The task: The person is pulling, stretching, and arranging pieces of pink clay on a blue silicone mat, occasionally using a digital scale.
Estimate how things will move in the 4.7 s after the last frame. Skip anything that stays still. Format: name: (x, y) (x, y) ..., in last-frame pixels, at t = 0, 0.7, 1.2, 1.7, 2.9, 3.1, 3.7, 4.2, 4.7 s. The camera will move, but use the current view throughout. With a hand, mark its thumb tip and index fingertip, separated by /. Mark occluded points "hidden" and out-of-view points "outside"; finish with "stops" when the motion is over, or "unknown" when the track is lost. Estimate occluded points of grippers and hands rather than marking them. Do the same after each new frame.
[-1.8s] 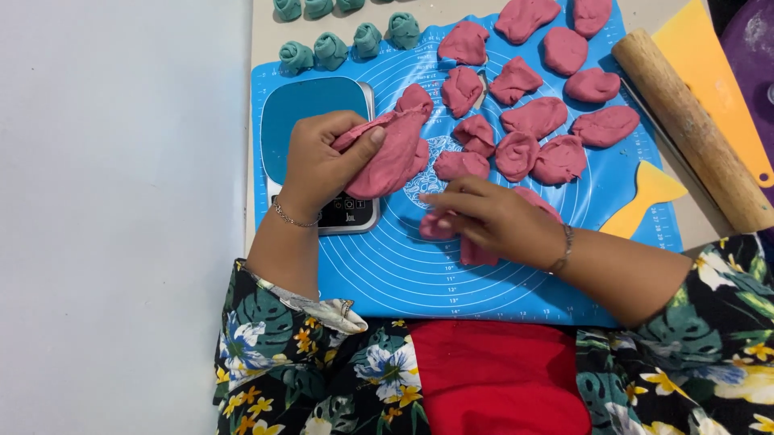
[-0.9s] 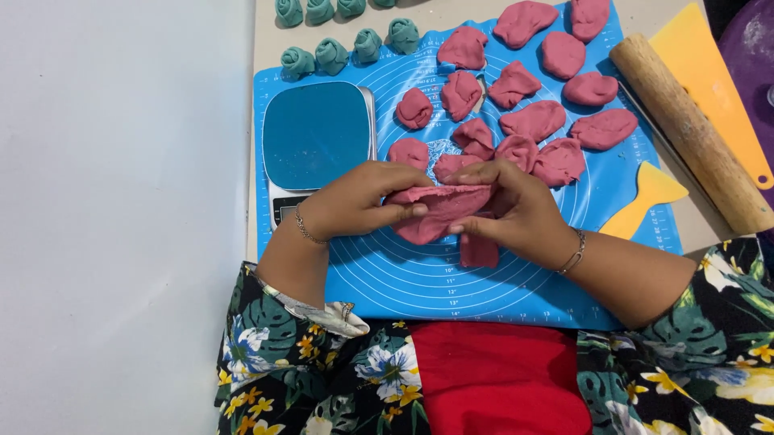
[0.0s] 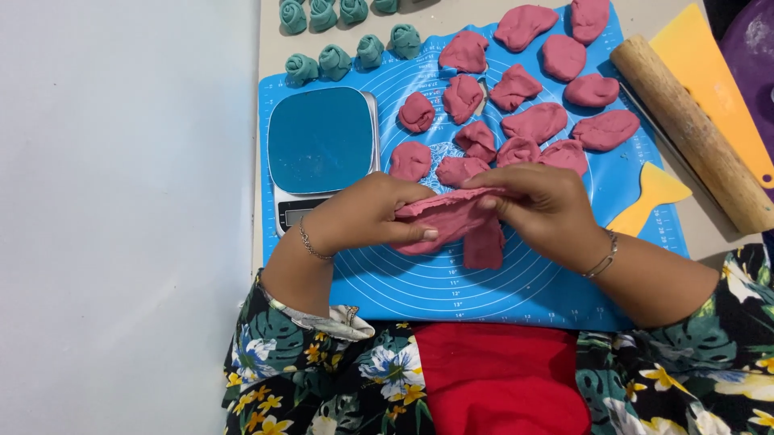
large pink clay lump: (443, 217) (474, 178) (492, 157) (490, 141) (307, 119) (373, 137) (482, 215) (356, 126) (332, 111)
left hand: (436, 235)/(443, 216) (417, 216)/(389, 215) (399, 203)/(378, 208) (365, 181)/(372, 170) (228, 96)/(246, 80) (335, 123)/(344, 104) (483, 225)/(491, 175) (374, 120)/(342, 97) (313, 94)/(307, 78)
right hand: (481, 197)/(467, 180) (543, 134)/(542, 123) (588, 95)/(590, 87) (625, 73)/(628, 68) (490, 263)/(461, 256) (509, 271)/(483, 280) (551, 313)/(502, 314) (510, 261)/(504, 257) (504, 187)/(477, 135)

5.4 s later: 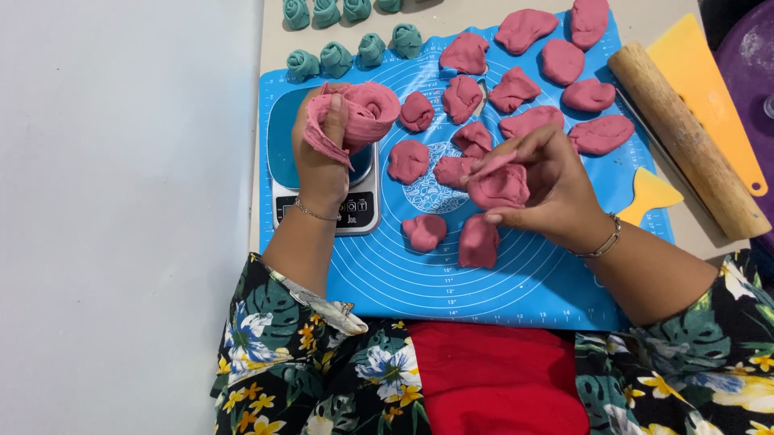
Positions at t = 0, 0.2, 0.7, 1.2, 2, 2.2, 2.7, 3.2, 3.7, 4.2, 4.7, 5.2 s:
large pink clay lump: (356, 117) (353, 117) (357, 118) (359, 118) (360, 118) (361, 118) (365, 118) (366, 119) (368, 120) stops
round pink clay piece: (498, 185) (500, 178) (514, 174) (499, 176) (521, 156) (609, 109) (636, 77) (620, 104) (605, 126) (628, 124) (615, 182) (616, 179)
left hand: (337, 95)/(338, 83) (335, 94)/(336, 81) (339, 93)/(344, 86) (343, 92)/(347, 85) (347, 93)/(351, 88) (350, 97)/(355, 96) (355, 96)/(359, 96) (356, 98)/(360, 97) (358, 99)/(361, 97) (361, 98)/(365, 99) stops
right hand: (480, 219)/(513, 158) (490, 202)/(480, 154) (504, 165)/(490, 173) (471, 207)/(475, 146) (503, 155)/(497, 151) (610, 116)/(578, 118) (670, 54)/(623, 58) (630, 121)/(619, 66) (605, 127)/(594, 108) (645, 101)/(629, 96) (626, 163)/(615, 156) (614, 152)/(612, 148)

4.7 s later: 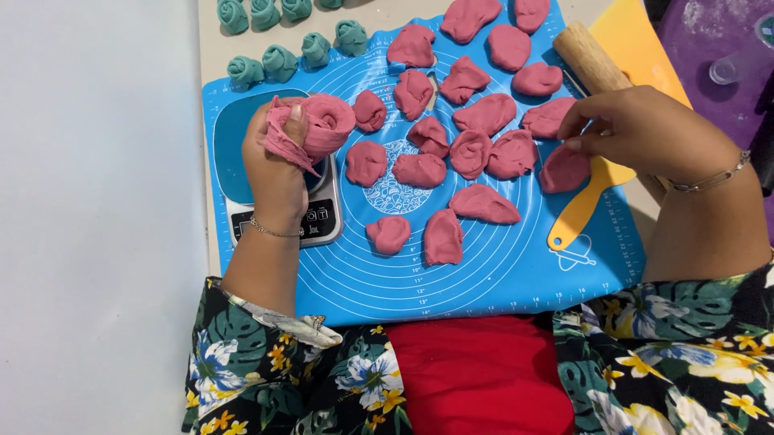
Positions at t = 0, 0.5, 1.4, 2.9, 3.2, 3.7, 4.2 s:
large pink clay lump: (313, 127) (315, 128) (452, 192) (374, 133) stops
round pink clay piece: (565, 168) (565, 165) (565, 165) (563, 170) (564, 167) (560, 168) (547, 138)
left hand: (299, 106)/(303, 105) (302, 109)/(305, 107) (465, 207)/(449, 158) (358, 127)/(353, 106) stops
right hand: (576, 146)/(565, 139) (563, 136)/(562, 132) (437, 260)/(452, 223) (586, 165)/(570, 160) (590, 146)/(579, 145) (563, 169)/(584, 160) (546, 123)/(528, 138)

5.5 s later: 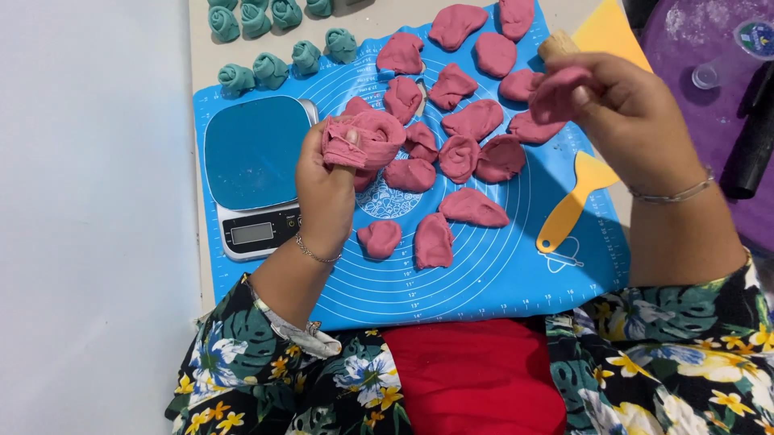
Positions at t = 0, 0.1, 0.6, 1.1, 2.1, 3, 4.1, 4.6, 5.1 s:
large pink clay lump: (365, 140) (367, 141) (374, 146) (384, 149) (428, 191) (405, 157) (362, 141) (252, 119) (288, 128)
round pink clay piece: (561, 94) (569, 92) (557, 166) (543, 177) stops
small pink clay piece: hidden hidden hidden hidden hidden hidden hidden (625, 87) (535, 106)
left hand: (353, 133)/(348, 115) (356, 133)/(351, 117) (363, 138)/(361, 122) (372, 141)/(372, 126) (450, 245)/(422, 142) (395, 166)/(369, 137) (347, 137)/(321, 122) (238, 117)/(210, 111) (253, 135)/(254, 99)
right hand: (567, 85)/(546, 76) (573, 85)/(551, 54) (560, 156)/(549, 146) (590, 81)/(572, 88) (441, 214)/(421, 200) (518, 192)/(507, 175) (543, 151)/(535, 150) (606, 90)/(593, 84) (535, 114)/(530, 63)

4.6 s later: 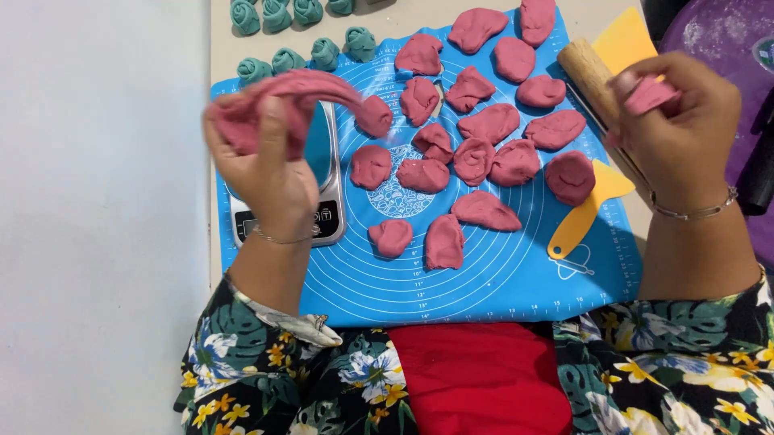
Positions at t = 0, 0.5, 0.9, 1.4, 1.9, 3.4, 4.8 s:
large pink clay lump: (281, 111) (315, 121) (359, 147) (402, 186) (361, 153) (351, 180) (348, 212)
small pink clay piece: (649, 95) (558, 110) (516, 140) hidden hidden (507, 162) (523, 150)
left hand: (268, 107)/(240, 101) (283, 126)/(283, 91) (329, 150)/(328, 109) (376, 180)/(379, 137) (373, 144)/(330, 120) (357, 145)/(362, 142) (368, 140)/(359, 150)
right hand: (630, 97)/(617, 90) (559, 118)/(556, 68) (526, 167)/(504, 116) (437, 255)/(417, 226) (444, 254)/(461, 248) (514, 155)/(499, 151) (529, 150)/(515, 135)

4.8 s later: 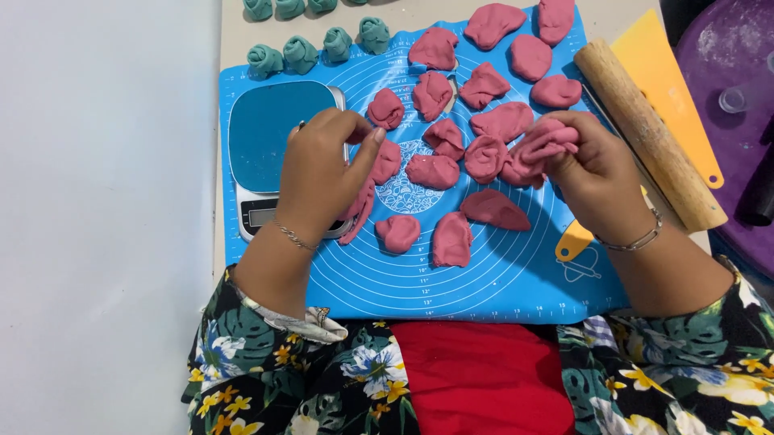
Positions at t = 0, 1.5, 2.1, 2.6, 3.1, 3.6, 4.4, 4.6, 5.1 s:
large pink clay lump: (359, 205) (349, 189) stops
small pink clay piece: (541, 150) (463, 208) (462, 178) (462, 177) (463, 185) (459, 196) (462, 183) (475, 189) (566, 222)
left hand: (383, 133)/(372, 143) (468, 202)/(473, 165) (459, 186)/(455, 143) (455, 186)/(453, 167) (457, 190)/(461, 185) (448, 191)/(454, 179) (455, 192)/(449, 137) (465, 202)/(455, 143) (425, 161)/(432, 144)
right hand: (547, 150)/(533, 134) (452, 156)/(450, 102) (480, 183)/(482, 160) (483, 177)/(467, 164) (468, 206)/(466, 162) (475, 214)/(464, 175) (480, 206)/(471, 159) (492, 186)/(488, 168) (570, 197)/(550, 204)

